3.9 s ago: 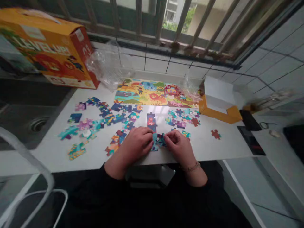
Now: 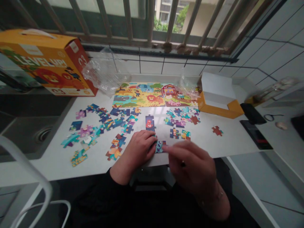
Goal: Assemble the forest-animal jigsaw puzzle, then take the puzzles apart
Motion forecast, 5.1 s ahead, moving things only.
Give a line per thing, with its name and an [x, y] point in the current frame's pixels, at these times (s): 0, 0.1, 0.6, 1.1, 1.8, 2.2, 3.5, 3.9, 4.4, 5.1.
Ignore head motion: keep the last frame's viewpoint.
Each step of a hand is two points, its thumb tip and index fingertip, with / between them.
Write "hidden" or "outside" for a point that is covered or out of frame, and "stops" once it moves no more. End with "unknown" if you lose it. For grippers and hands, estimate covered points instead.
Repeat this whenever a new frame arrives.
red-brown puzzle piece: [195, 120] [195, 120] [195, 120] [193, 119] [187, 118] [160, 135] [178, 125] [163, 126] [163, 129] [162, 133]
left hand: [155, 145]/[158, 142] [154, 144]/[157, 142] [148, 138]/[153, 136] [148, 136]/[153, 135] [149, 137]/[153, 136] [150, 138]/[154, 136] stops
right hand: [175, 145]/[167, 138] [183, 131]/[179, 126] [199, 102]/[198, 102] [193, 123]/[198, 122] [190, 117]/[187, 113] [162, 133]/[156, 131] [177, 124]/[174, 120] [163, 129]/[157, 122] [164, 135]/[161, 128] [164, 138]/[160, 132]

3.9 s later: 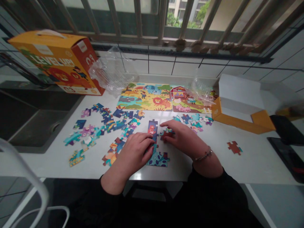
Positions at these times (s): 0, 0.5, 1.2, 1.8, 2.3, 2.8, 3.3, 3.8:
red-brown puzzle piece: [167, 134] [166, 137] [165, 141] [168, 139] [165, 141] [163, 145] stops
right hand: [166, 138]/[160, 129] [167, 144]/[164, 136] [167, 148]/[162, 141] [169, 145]/[167, 139] [169, 147]/[164, 141] [169, 150]/[161, 150] [166, 152]/[160, 152] [164, 146]/[161, 147]

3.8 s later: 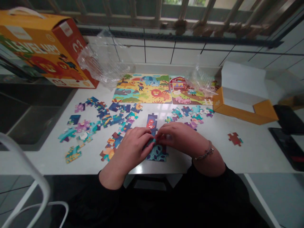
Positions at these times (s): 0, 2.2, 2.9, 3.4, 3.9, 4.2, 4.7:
red-brown puzzle piece: [161, 139] [164, 150] stops
red-brown puzzle piece with teal corner: [235, 139] [235, 139] [231, 134] [195, 121] [161, 132] [164, 131] [162, 132]
left hand: [153, 144]/[154, 140] [116, 142]/[115, 143] [140, 155]/[143, 151] [156, 167]/[158, 158] [158, 174]/[158, 164] stops

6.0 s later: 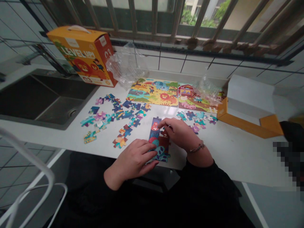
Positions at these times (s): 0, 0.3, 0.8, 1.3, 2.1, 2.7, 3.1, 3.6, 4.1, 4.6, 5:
red-brown puzzle piece with teal corner: [164, 132] [165, 131] [170, 127] [169, 127] [164, 130] [165, 129] [169, 130] [166, 132] stops
right hand: [167, 127]/[159, 128] [167, 134]/[159, 129] [170, 129]/[168, 128] [167, 128]/[165, 125] [164, 128]/[160, 128] [165, 127]/[160, 126] [172, 127]/[169, 127] [170, 131]/[168, 129] [169, 131]/[164, 131] [163, 134]/[163, 130] [163, 135]/[162, 129]

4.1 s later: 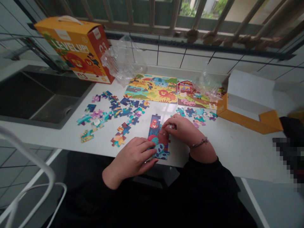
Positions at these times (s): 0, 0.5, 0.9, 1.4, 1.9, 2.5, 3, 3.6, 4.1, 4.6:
purple and teal puzzle piece: [213, 116] [213, 116] [213, 116] [213, 116] [213, 116] [213, 116] [213, 117] [211, 116] [212, 115] [209, 108]
dark blue and purple puzzle piece: [113, 99] [113, 99] [113, 99] [113, 99] [113, 99] [113, 99] [113, 99] [113, 99] [114, 99] [119, 94]
left hand: [156, 159]/[158, 153] [156, 159]/[158, 153] [156, 159]/[158, 154] [155, 158]/[158, 154] [155, 158]/[157, 154] [156, 161]/[156, 155] [158, 167]/[155, 157] [122, 110]/[115, 111] [118, 98]/[111, 100] [120, 97]/[115, 92]
right hand: [169, 128]/[163, 129] [162, 132]/[162, 128] [162, 133]/[161, 126] [164, 130]/[162, 127] [222, 113]/[220, 111] [219, 118]/[218, 119] [216, 119]/[216, 120] [213, 118]/[213, 121] [211, 118]/[211, 121] [204, 112]/[203, 113]

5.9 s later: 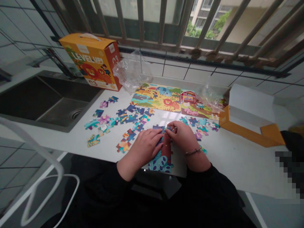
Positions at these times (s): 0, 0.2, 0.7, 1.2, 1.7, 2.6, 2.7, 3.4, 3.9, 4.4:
purple and teal puzzle piece: [171, 128] [172, 129] [178, 128] [185, 125] [187, 125] hidden hidden hidden hidden hidden
dark blue patterned puzzle piece: [122, 112] [122, 112] [122, 112] [122, 112] [120, 113] [167, 127] [171, 126] [171, 128] stops
left hand: [162, 145]/[164, 138] [162, 144]/[164, 137] [167, 156]/[167, 139] [166, 178]/[172, 158] [123, 115]/[118, 112] [162, 123]/[164, 120] [161, 127]/[164, 126] [162, 146]/[165, 138] stops
right hand: [168, 130]/[168, 128] [168, 130]/[168, 128] [176, 128]/[174, 128] [180, 123]/[179, 123] [182, 122]/[180, 122] [167, 131]/[165, 124] [170, 128]/[169, 123] [171, 126]/[175, 127] [172, 129]/[172, 126] [171, 129]/[168, 127]

